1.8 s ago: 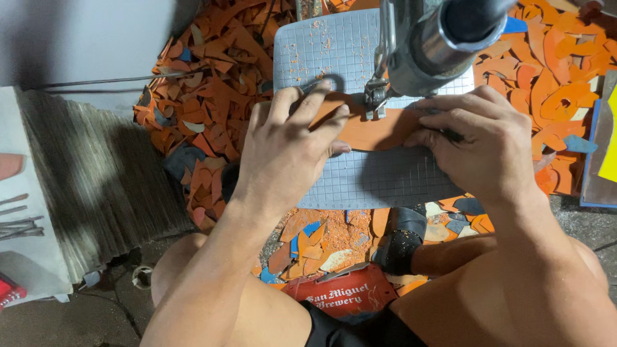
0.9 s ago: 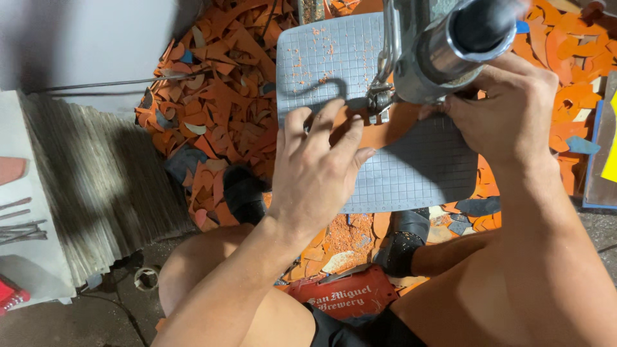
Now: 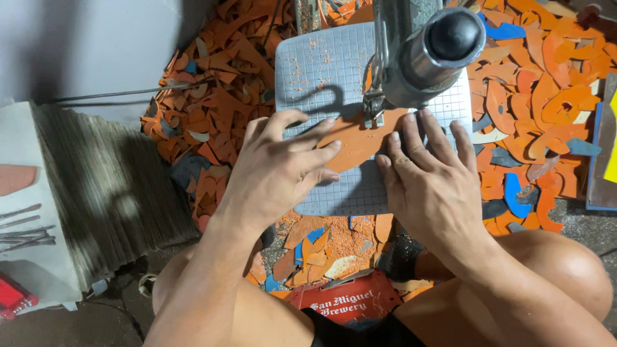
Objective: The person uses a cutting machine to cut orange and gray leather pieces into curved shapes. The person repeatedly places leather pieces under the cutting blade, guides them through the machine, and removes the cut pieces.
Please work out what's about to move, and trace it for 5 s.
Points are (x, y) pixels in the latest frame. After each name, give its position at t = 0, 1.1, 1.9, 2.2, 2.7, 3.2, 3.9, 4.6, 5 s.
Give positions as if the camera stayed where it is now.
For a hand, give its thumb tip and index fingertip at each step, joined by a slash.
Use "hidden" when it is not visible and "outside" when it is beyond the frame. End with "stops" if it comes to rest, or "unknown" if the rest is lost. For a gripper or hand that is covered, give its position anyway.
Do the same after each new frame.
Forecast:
pale orange leather piece: (366, 135) (365, 119) (370, 110) (367, 108) (362, 102) (359, 97) (357, 88) (352, 81) (350, 79)
left hand: (336, 182)/(336, 150) (370, 178)/(364, 145) (346, 175)/(348, 131) (350, 174)/(349, 135) (338, 175)/(354, 134) (339, 177)/(356, 133) (352, 160)/(355, 120) (360, 161)/(358, 116) (360, 156)/(354, 118)
right hand: (383, 160)/(393, 134) (393, 127)/(394, 111) (371, 172)/(385, 159) (373, 166)/(384, 154) (398, 165)/(394, 145) (396, 150)/(398, 138) (401, 130)/(408, 123) (409, 114)/(404, 110) (415, 111)/(409, 106)

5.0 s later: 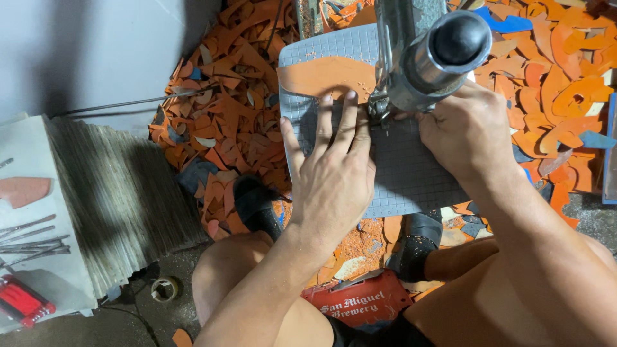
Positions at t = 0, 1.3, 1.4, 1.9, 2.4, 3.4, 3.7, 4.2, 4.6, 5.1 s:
pale orange leather piece: (355, 81) (536, 62) (545, 61) hidden hidden hidden hidden hidden hidden hidden
bright yellow-orange leather piece: hidden hidden hidden hidden (519, 112) (366, 144) (367, 143) (367, 143) (370, 140) (379, 135)
left hand: (367, 158)/(360, 121) (282, 83)/(284, 31) (254, 70)/(227, 14) (273, 94)/(266, 85) (276, 90)/(263, 71) (334, 161)/(343, 135) (340, 158)/(346, 132) (337, 150)/(347, 132) (337, 152)/(347, 130) (351, 156)/(349, 131)
right hand: (422, 111)/(416, 107) (502, 74)/(534, 68) (506, 109)/(540, 111) (429, 187)/(434, 182) (540, 126)/(532, 114) (427, 175)/(406, 157) (420, 169)/(407, 151) (427, 163)/(409, 149) (415, 160)/(412, 145) (428, 132)/(433, 115)

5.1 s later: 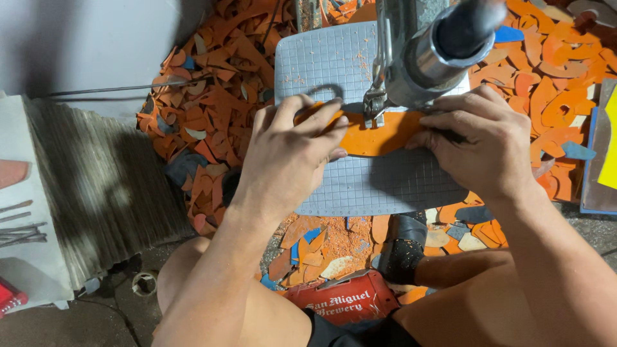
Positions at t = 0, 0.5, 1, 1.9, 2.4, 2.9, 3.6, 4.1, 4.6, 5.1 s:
bright yellow-orange leather piece: (372, 135) (378, 134) (382, 132) (369, 139) (373, 123) (370, 112) (373, 110) (367, 103) (362, 98) (357, 92)
left hand: (345, 154)/(342, 129) (358, 159)/(351, 132) (373, 159)/(360, 133) (355, 187)/(353, 155) (377, 185)/(371, 153) (385, 175)/(377, 146) (353, 175)/(350, 131) (361, 171)/(360, 133) (363, 167)/(361, 130) (364, 164)/(357, 127)
right hand: (421, 134)/(426, 118) (429, 108)/(432, 94) (451, 71)/(447, 67) (395, 149)/(401, 121) (401, 133)/(402, 114) (401, 126)/(399, 112) (387, 173)/(395, 153) (393, 164)/(397, 146) (401, 151)/(403, 131) (396, 143)/(417, 139)

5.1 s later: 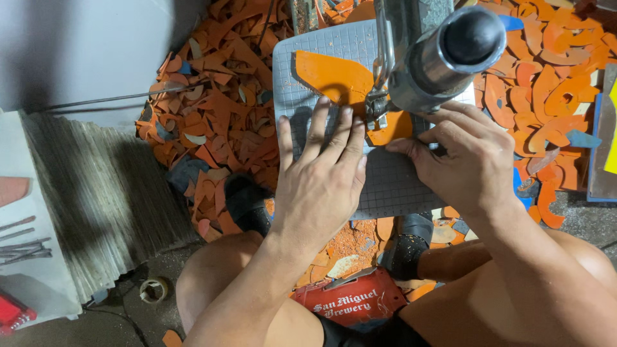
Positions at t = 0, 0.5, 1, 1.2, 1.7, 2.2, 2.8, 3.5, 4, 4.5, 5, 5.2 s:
bright yellow-orange leather piece: (357, 89) (353, 83) (351, 79) (351, 77) (333, 49) (340, 31) hidden hidden hidden hidden hidden hidden
red-orange leather piece: hidden hidden hidden hidden hidden hidden hidden hidden hidden (402, 179) (389, 149) (408, 154)
small yellow-orange leather offcut: hidden hidden hidden hidden (354, 86) (340, 73) (336, 96) hidden hidden hidden hidden hidden
left hand: (366, 162)/(358, 124) (364, 155)/(357, 120) (364, 145)/(354, 117) (363, 141)/(352, 112) (352, 133)/(351, 109) (324, 105)/(355, 84) (347, 103)/(354, 59) (256, 97)/(234, 54) (265, 96)/(255, 74) (344, 190)/(340, 160) (349, 182)/(349, 145) (354, 187)/(354, 141)
right hand: (398, 140)/(419, 134) (399, 128)/(418, 127) (394, 117)/(409, 96) (398, 113)/(407, 95) (416, 112)/(416, 88) (403, 58)/(409, 5) (501, 153)/(515, 153) (393, 184)/(395, 172) (364, 230)/(353, 207) (434, 218)/(412, 176) (436, 159)/(416, 117) (454, 154)/(480, 104)

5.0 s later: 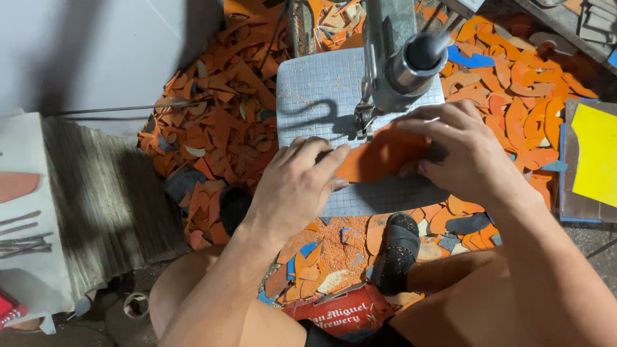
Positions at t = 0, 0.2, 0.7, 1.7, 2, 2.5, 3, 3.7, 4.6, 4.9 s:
red-orange leather piece: (382, 157) (398, 160) (352, 156) (356, 150) (357, 148) (363, 146) (370, 146) (372, 143) (354, 150) (357, 147)
left hand: (346, 186)/(346, 152) (350, 189)/(351, 147) (337, 187)/(332, 159) (332, 162)/(333, 138) (338, 164)/(334, 137) (345, 164)/(335, 141) (359, 167)/(340, 144) (374, 163)/(351, 143) (348, 193)/(339, 168) (354, 191)/(345, 167)
right hand: (423, 169)/(405, 131) (438, 162)/(459, 118) (375, 196)/(368, 178) (401, 176)/(392, 156) (408, 171)/(395, 153) (417, 152)/(405, 137) (416, 130)/(413, 114) (423, 87)/(434, 91) (382, 159)/(384, 137) (381, 151)/(386, 133)

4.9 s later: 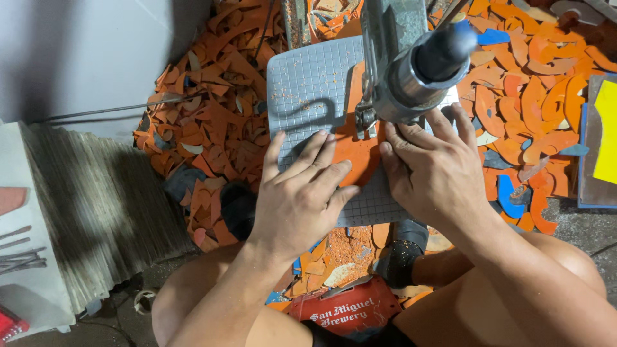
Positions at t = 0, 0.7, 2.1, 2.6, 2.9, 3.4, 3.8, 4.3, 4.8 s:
red-orange leather piece: (359, 145) (360, 126) (352, 104) (347, 98) (346, 92) (341, 84) (341, 69) (339, 33) hidden
left hand: (356, 192)/(346, 167) (379, 178)/(357, 169) (342, 177)/(344, 134) (351, 169)/(345, 131) (353, 163)/(345, 128) (349, 153)/(341, 121) (341, 141)/(339, 107) (308, 94)/(298, 89) (243, 85)/(230, 79)
right hand: (385, 148)/(389, 127) (391, 128)/(388, 117) (390, 154)/(393, 140) (402, 141)/(396, 126) (408, 132)/(392, 122) (405, 119)/(391, 116) (411, 108)/(396, 102) (411, 64)/(422, 40) (598, 112)/outside

